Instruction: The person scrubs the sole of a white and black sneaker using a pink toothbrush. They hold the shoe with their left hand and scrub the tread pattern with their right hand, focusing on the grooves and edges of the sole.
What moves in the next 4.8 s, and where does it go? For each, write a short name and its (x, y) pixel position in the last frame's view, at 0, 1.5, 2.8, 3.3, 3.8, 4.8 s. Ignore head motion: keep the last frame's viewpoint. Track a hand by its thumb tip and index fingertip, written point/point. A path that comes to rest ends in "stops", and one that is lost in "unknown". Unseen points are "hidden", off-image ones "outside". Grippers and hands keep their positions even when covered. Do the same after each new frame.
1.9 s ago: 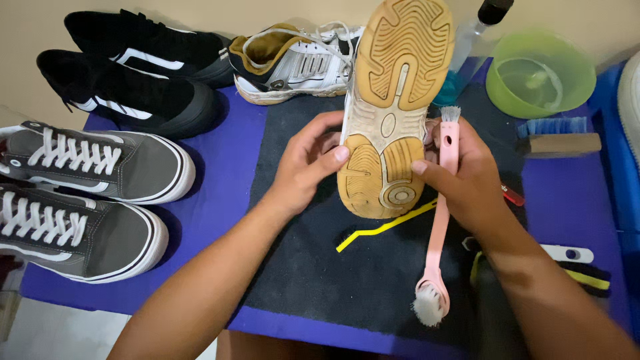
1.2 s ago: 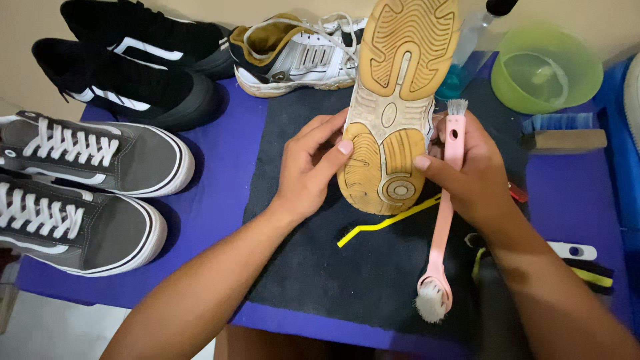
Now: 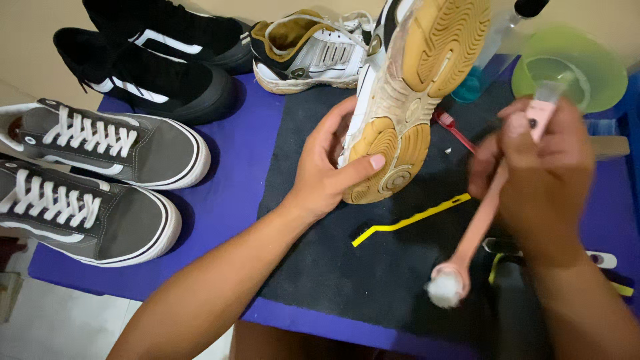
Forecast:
white and black sneaker with tan sole: (413, 95) (400, 116) (404, 110) (407, 94) (422, 97) (419, 98)
pink double-ended brush: (493, 195) (431, 161) (416, 183) (492, 152) (462, 157) (440, 169)
left hand: (382, 160)/(370, 102) (387, 166)/(369, 122) (390, 169)/(371, 131) (377, 155)/(368, 107) (382, 168)/(376, 115) (365, 151)/(374, 124)
right hand: (513, 113)/(510, 115) (407, 156)/(421, 136) (390, 181)/(400, 164) (486, 142)/(502, 130) (445, 153)/(451, 126) (419, 176)/(450, 123)

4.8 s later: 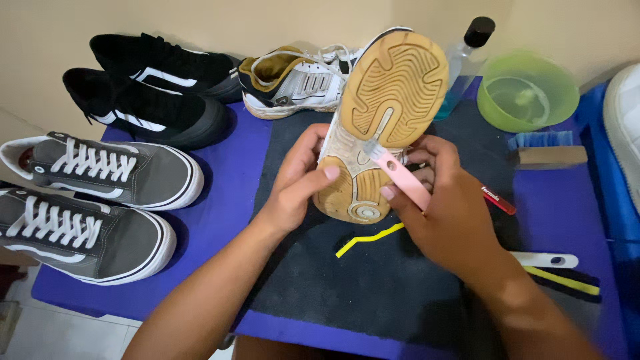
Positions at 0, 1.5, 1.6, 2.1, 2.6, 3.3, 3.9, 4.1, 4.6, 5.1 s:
white and black sneaker with tan sole: (382, 122) (374, 126) stops
pink double-ended brush: (408, 183) (405, 194) (403, 193) (404, 196) (399, 199) stops
left hand: (335, 170)/(345, 146) (338, 154)/(336, 79) (340, 155)/(334, 82) (345, 156)/(334, 84) (344, 161)/(328, 87) (344, 164)/(333, 84) (350, 165)/(331, 86) stops
right hand: (390, 191)/(414, 142) (383, 202)/(411, 151) (383, 202)/(411, 154) (384, 205)/(411, 155) (378, 209)/(394, 159) (378, 211)/(392, 164) (378, 208)/(390, 163) (380, 210)/(402, 161) (372, 205)/(376, 163) (375, 206)/(380, 166)

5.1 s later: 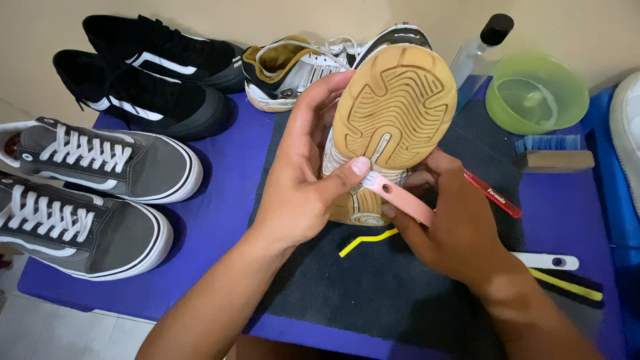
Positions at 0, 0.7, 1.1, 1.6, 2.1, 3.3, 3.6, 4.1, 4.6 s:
white and black sneaker with tan sole: (387, 122) (385, 122) (385, 123) (385, 123) (384, 123) (385, 123) (386, 123) (392, 97) (356, 149)
pink double-ended brush: (409, 203) (407, 204) (406, 204) (406, 205) (406, 205) (405, 207) (405, 207) (426, 201) (432, 213)
left hand: (369, 161)/(348, 79) (368, 166)/(345, 83) (368, 166)/(345, 82) (368, 167)/(345, 83) (368, 167)/(345, 83) (367, 164)/(346, 85) (370, 164)/(346, 85) (340, 182)/(326, 78) (341, 163)/(320, 107)
right hand: (385, 206)/(392, 165) (384, 209)/(395, 162) (386, 208)/(395, 164) (386, 210)/(398, 161) (387, 212)/(407, 161) (387, 211)/(407, 162) (388, 212)/(409, 163) (414, 190)/(440, 169) (402, 193)/(385, 183)

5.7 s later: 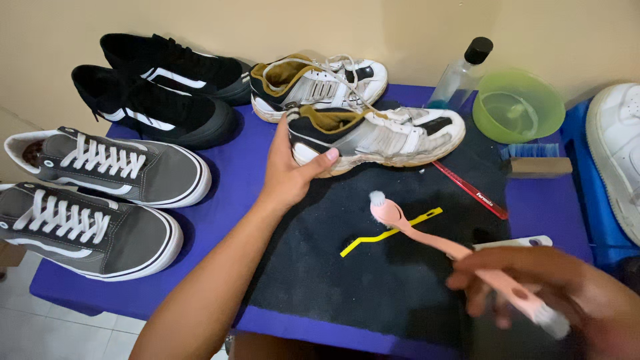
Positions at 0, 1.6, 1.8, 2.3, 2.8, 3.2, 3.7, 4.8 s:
white and black sneaker with tan sole: (372, 137) (350, 151) (352, 147) (349, 148) (341, 142) (366, 146) (366, 137) (373, 231)
pink double-ended brush: (462, 256) (424, 200) (564, 130) (418, 196) (484, 147) (465, 107) (468, 114) (529, 203)
left hand: (336, 150)/(310, 109) (330, 177)/(299, 134) (329, 177)/(298, 133) (327, 178)/(298, 133) (313, 153)/(285, 122) (295, 143)/(317, 155) (291, 120)/(309, 104) (378, 179)/(382, 154)
right hand: (504, 296)/(457, 265) (452, 234)/(443, 201) (493, 221)/(499, 171) (457, 239)/(441, 196) (503, 206)/(490, 171) (475, 159)/(476, 153) (442, 186)/(468, 146) (468, 191)/(455, 196)

